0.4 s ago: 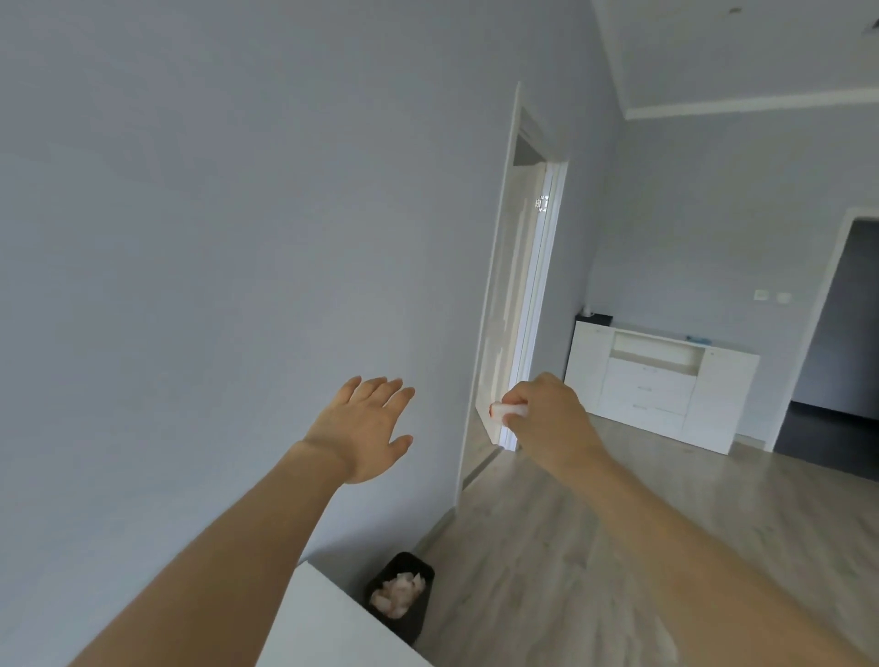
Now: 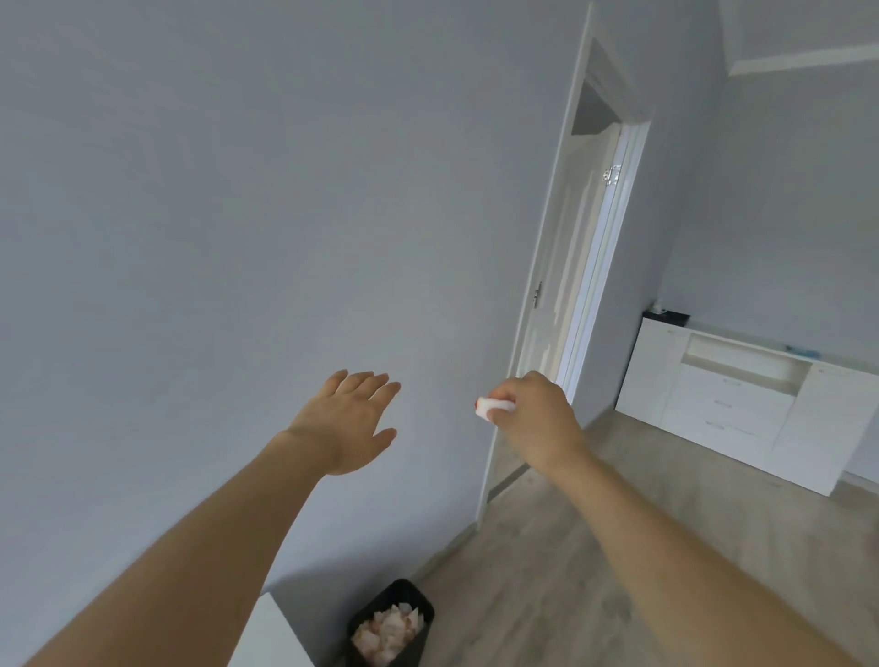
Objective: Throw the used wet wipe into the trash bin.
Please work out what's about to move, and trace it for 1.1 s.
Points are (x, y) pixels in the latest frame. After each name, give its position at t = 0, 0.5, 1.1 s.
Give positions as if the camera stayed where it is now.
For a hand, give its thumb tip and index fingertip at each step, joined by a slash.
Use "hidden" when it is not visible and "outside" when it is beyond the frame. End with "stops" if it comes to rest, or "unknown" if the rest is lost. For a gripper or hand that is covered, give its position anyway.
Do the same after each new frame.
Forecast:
folded white wet wipe: (494, 407) (475, 387) (446, 441)
left hand: (398, 419)/(401, 368) (422, 388)/(417, 358) (421, 447)/(411, 424)
right hand: (501, 402)/(489, 402) (476, 381)/(472, 385) (447, 438)/(443, 443)

